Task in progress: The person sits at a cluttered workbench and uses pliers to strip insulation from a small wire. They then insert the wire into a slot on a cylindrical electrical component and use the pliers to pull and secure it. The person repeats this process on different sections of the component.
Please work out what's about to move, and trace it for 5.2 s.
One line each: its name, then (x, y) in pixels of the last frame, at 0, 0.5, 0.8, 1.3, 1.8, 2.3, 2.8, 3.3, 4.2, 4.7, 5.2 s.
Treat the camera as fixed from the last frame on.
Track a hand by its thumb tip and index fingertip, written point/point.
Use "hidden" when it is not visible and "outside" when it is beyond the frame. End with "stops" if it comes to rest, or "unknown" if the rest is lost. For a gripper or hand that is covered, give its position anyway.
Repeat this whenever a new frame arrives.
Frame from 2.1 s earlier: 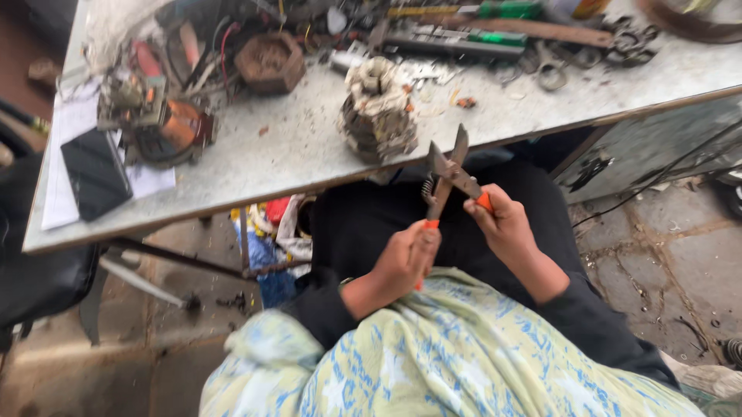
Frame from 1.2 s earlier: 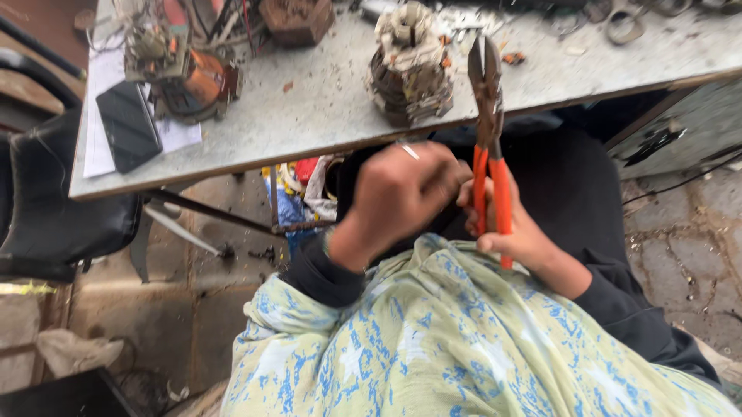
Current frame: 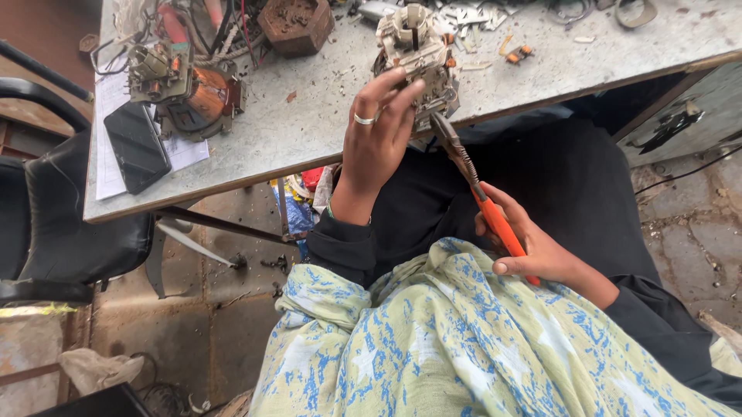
orange-handled pliers: (480, 195) (482, 182) (483, 182) (486, 175) (491, 175) (505, 164) (511, 168) (509, 172) (493, 173) (508, 166) (505, 151)
cylindrical coil component with white plastic top: (416, 64) (410, 65) (406, 64) (402, 68) (396, 63) (397, 67) (415, 64) (411, 65) (406, 74) (404, 66) (405, 66)
left hand: (414, 105)/(423, 84) (417, 108)/(420, 90) (415, 107)/(416, 89) (414, 109)/(414, 91) (408, 109)/(410, 92) (412, 113)/(410, 88) (425, 111)/(432, 106) (421, 123)/(380, 97) (422, 128)/(404, 92) stops
right hand: (494, 269)/(483, 184) (488, 257)/(482, 172) (486, 256)/(488, 171) (487, 250)/(493, 163) (499, 242)/(497, 168) (526, 235)/(492, 169) (523, 233)/(502, 172) (520, 241)/(501, 167) (512, 231)/(511, 158) (525, 224)/(526, 151) (532, 207)/(520, 131)

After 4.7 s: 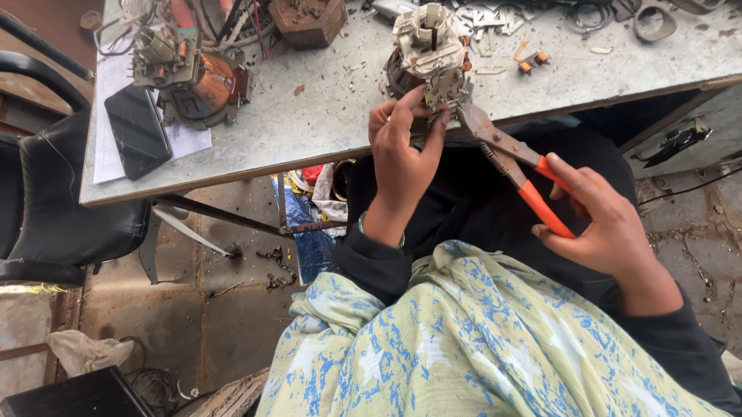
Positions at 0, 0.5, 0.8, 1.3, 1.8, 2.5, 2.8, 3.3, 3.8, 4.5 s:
orange-handled pliers: (527, 169) (525, 154) (526, 150) (528, 128) (534, 134) (525, 130) (524, 147) (517, 135) (522, 128) (523, 123)
left hand: (442, 120)/(425, 88) (441, 122)/(427, 89) (440, 119)/(431, 92) (432, 128)/(425, 94) (435, 134)/(429, 91) (438, 130)/(418, 89) (439, 125)/(416, 85) (430, 126)/(419, 86) (416, 109)/(423, 92) (432, 113)/(404, 77)
right hand: (541, 230)/(547, 155) (549, 213)/(544, 135) (558, 204)/(531, 132) (575, 175)/(551, 106) (578, 174)/(553, 110) (571, 176)/(542, 108) (561, 196)/(535, 130) (550, 184)/(537, 114) (572, 172)/(551, 94) (579, 173)/(561, 84)

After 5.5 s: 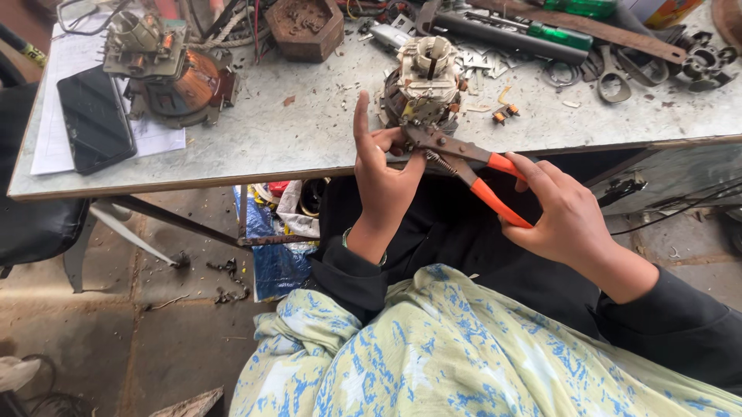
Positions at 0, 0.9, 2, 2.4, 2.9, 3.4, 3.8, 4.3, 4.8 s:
orange-handled pliers: (479, 169) (490, 181) (562, 86) (549, 95) (563, 97) (563, 97) (563, 97) (563, 97) (544, 92)
left hand: (423, 143)/(359, 92) (428, 142)/(392, 96) (445, 146)/(438, 123) (455, 153)/(447, 114) (458, 154)/(429, 97) (411, 135)/(413, 131) (417, 172)/(413, 167) (427, 145)/(407, 136) (403, 124)/(401, 117)
right hand: (508, 223)/(510, 152) (516, 228)/(517, 162) (567, 152)/(591, 94) (562, 152)/(568, 91) (458, 83)/(466, 67) (505, 50)/(514, 32) (451, 146)/(448, 138) (518, 136)/(520, 123) (560, 131)/(583, 103)

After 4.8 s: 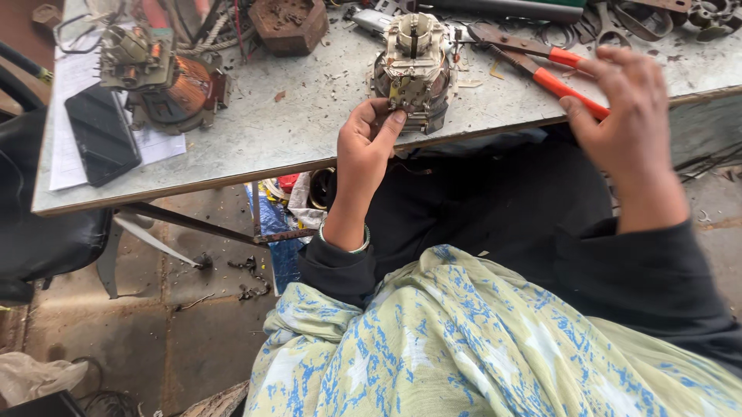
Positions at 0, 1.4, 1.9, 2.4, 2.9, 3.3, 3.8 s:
orange-handled pliers: (547, 65) (560, 89) (478, 160) (459, 159) (457, 152) (453, 139) (431, 156)
cylindrical coil component with white plastic top: (413, 72) (402, 69) (398, 66) (394, 70) (392, 69) (389, 68) (385, 71)
left hand: (400, 112)/(397, 106) (382, 115)/(379, 110) (381, 114)/(379, 108) (383, 119)/(380, 117) (387, 123)/(378, 121) (386, 122)/(376, 125) (378, 114)/(376, 117)
right hand: (567, 105)/(589, 73) (576, 170)/(571, 98) (521, 204)/(487, 158) (491, 210)/(466, 156) (478, 204)/(466, 141) (482, 187)/(474, 129) (467, 191)/(420, 178)

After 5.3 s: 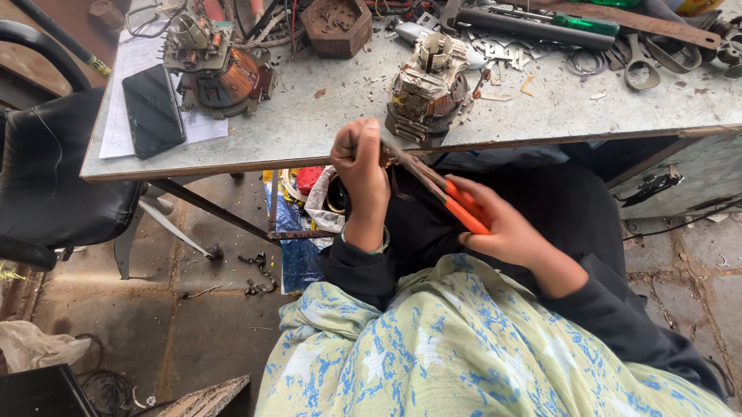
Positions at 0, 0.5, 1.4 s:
orange-handled pliers: (441, 189) (568, 106) (591, 101)
thin copper wire: (397, 188) (410, 196) (434, 174)
left hand: (371, 124)/(359, 157) (409, 124)/(399, 151) (399, 117)/(414, 140)
right hand: (463, 241)/(451, 180) (570, 159)/(593, 104) (462, 170)/(444, 131)

